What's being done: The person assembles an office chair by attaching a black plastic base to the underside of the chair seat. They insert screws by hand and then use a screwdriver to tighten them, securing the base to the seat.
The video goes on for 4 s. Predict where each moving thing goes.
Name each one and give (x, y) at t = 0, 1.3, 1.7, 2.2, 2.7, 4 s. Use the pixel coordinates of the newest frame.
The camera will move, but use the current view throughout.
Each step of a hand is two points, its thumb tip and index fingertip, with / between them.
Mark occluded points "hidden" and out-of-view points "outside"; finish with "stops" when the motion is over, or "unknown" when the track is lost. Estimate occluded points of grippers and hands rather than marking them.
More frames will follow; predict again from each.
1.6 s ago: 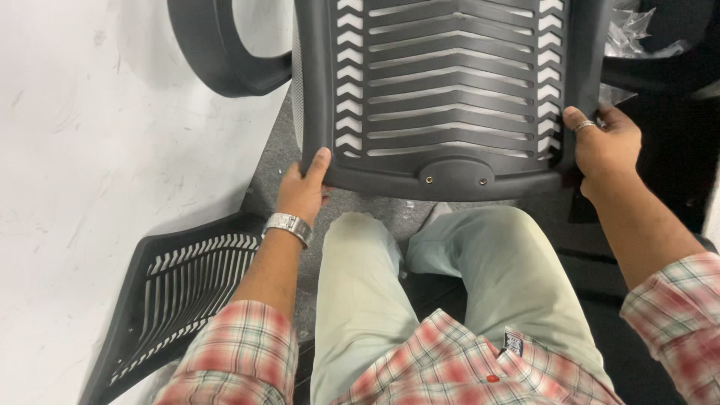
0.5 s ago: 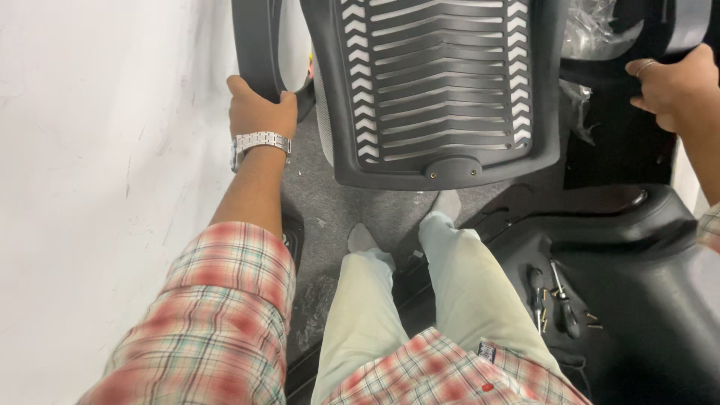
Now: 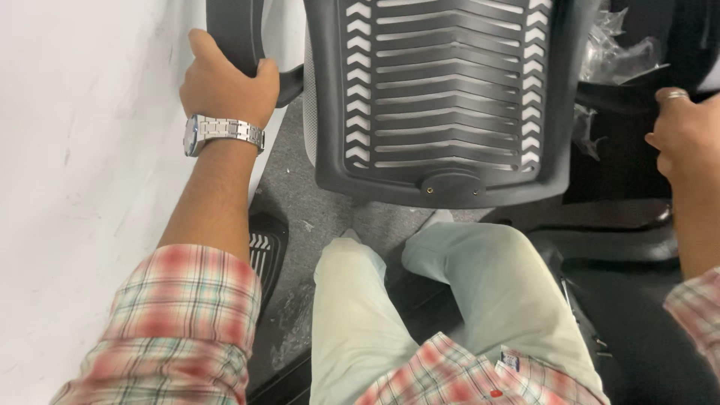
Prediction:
office chair with black slatted backrest: (447, 68) (441, 144) (435, 144) stops
left hand: (261, 64)/(214, 45) (254, 155)/(212, 145) (336, 190)/(293, 163) (577, 346)/(579, 323) (651, 399)/(642, 386) (573, 363)/(568, 359)
right hand: (641, 104)/(693, 95) (646, 158)/(699, 160) (627, 207)/(690, 202) (610, 341)/(610, 339) (655, 403)/(650, 394) outside

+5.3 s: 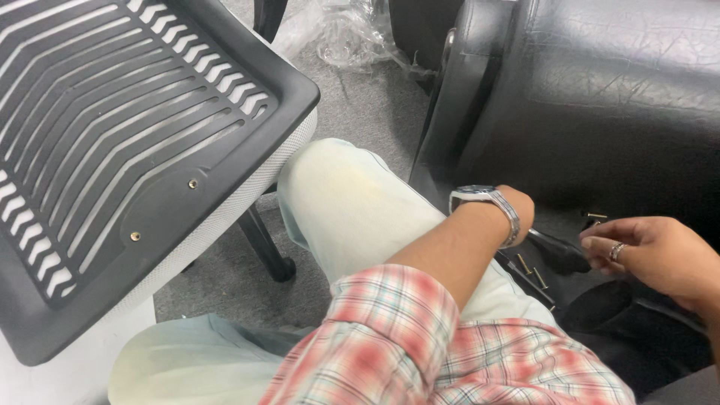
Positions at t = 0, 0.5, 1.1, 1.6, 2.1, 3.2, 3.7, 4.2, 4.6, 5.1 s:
mesh headrest with black plastic bracket: (630, 332) (630, 332) (630, 332) (630, 332) (630, 332) (630, 332) (630, 332) (653, 352) (665, 346) (663, 319)
brass screw: hidden (589, 228) (589, 228) (565, 213) (585, 200) hidden hidden hidden hidden hidden
left hand: (504, 232)/(507, 228) (544, 258)/(547, 254) (544, 265)/(539, 258) (547, 213)/(538, 229) (565, 209)/(556, 220) (573, 189)/(561, 224) (580, 202)/(563, 236) (598, 220)/(577, 257) (580, 234)/(570, 261) (565, 211)/(554, 233)
right hand: (592, 240)/(592, 243) (564, 279)/(571, 275) (547, 291)/(559, 279) (580, 236)/(571, 241) (595, 203)/(578, 213) (575, 207)/(552, 218) (585, 253)/(587, 261) (593, 315)/(617, 292) (583, 310)/(600, 291) (580, 236)/(580, 233)

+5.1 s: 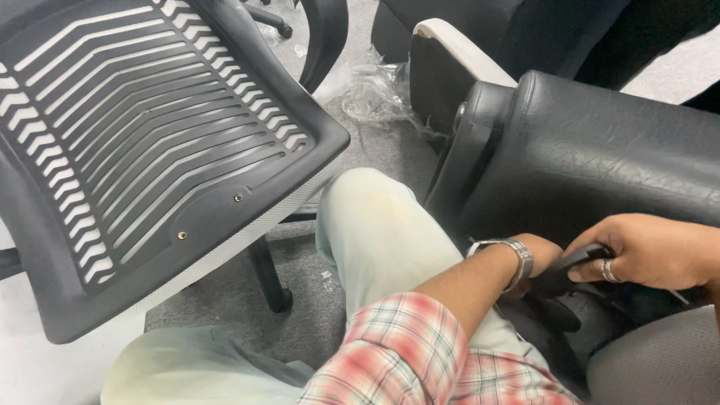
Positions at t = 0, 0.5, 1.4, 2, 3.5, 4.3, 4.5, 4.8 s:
mesh headrest with black plastic bracket: (652, 337) hidden (309, 388) (310, 333) (252, 313) (259, 315) (252, 325) (248, 327)
left hand: (561, 255)/(550, 274) (520, 189)/(513, 257) (414, 186)/(417, 178) (275, 231)/(266, 214) (208, 188)/(263, 221) (189, 177)/(250, 208) (200, 188)/(259, 222) (202, 193)/(258, 225)
right hand: (576, 277)/(575, 275) (515, 231)/(496, 213) (417, 334)/(357, 213) (275, 213)/(276, 151) (285, 195)/(292, 225) (265, 179)/(274, 217) (273, 192)/(281, 228) (275, 193)/(279, 228)

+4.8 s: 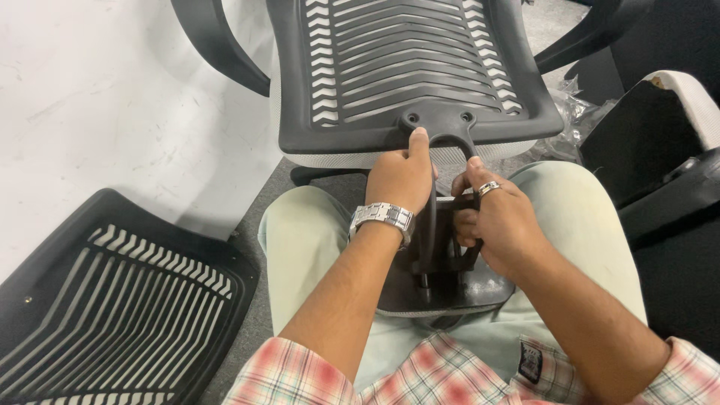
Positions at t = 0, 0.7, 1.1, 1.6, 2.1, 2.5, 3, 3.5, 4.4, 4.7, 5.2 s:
brass screw: hidden (532, 158) (511, 128) (489, 95) (484, 103) (471, 107) (463, 108) stops
left hand: (421, 129)/(434, 181) (402, 100)/(404, 113) (422, 97)/(438, 87) (410, 87)/(426, 108) (433, 125)/(427, 159) (430, 125)/(430, 163) stops
right hand: (476, 162)/(459, 192) (530, 117)/(517, 127) (446, 123)/(441, 114) (493, 97)/(491, 103) (506, 91)/(494, 96) (486, 91)/(480, 99) (463, 99)/(469, 103) (461, 93)/(484, 113) (457, 105)/(478, 106) (465, 103)/(474, 105) (465, 110)/(470, 99)

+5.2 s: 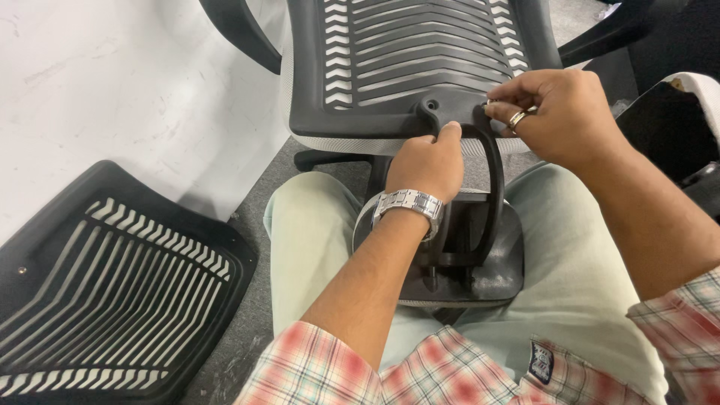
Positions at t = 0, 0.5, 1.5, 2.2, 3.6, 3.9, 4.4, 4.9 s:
right hand: (491, 108)/(496, 97) (487, 109)/(496, 91) (487, 111)/(503, 104) (491, 111)/(498, 98) (494, 113)/(499, 101) (491, 103)/(511, 108) (491, 102)/(508, 103) (499, 109)/(503, 104)

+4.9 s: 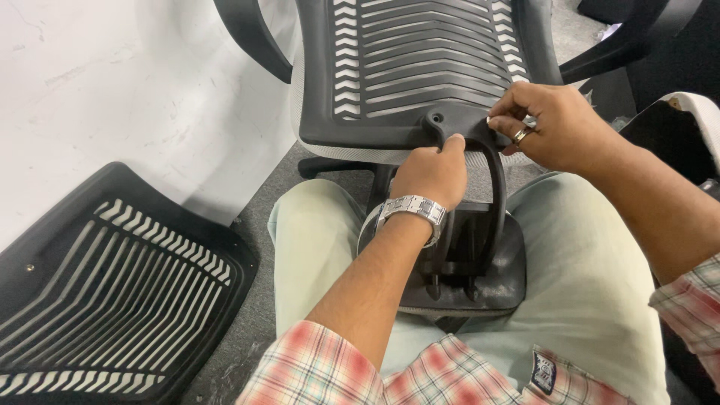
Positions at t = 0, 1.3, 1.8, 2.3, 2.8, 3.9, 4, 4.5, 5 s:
right hand: (495, 124)/(498, 119) (485, 118)/(504, 118) (488, 122)/(499, 123) (487, 120)/(498, 123) (491, 122)/(495, 123) (489, 119)/(488, 121) (487, 121)/(488, 123) (484, 113)/(478, 116) (481, 119)/(485, 123)

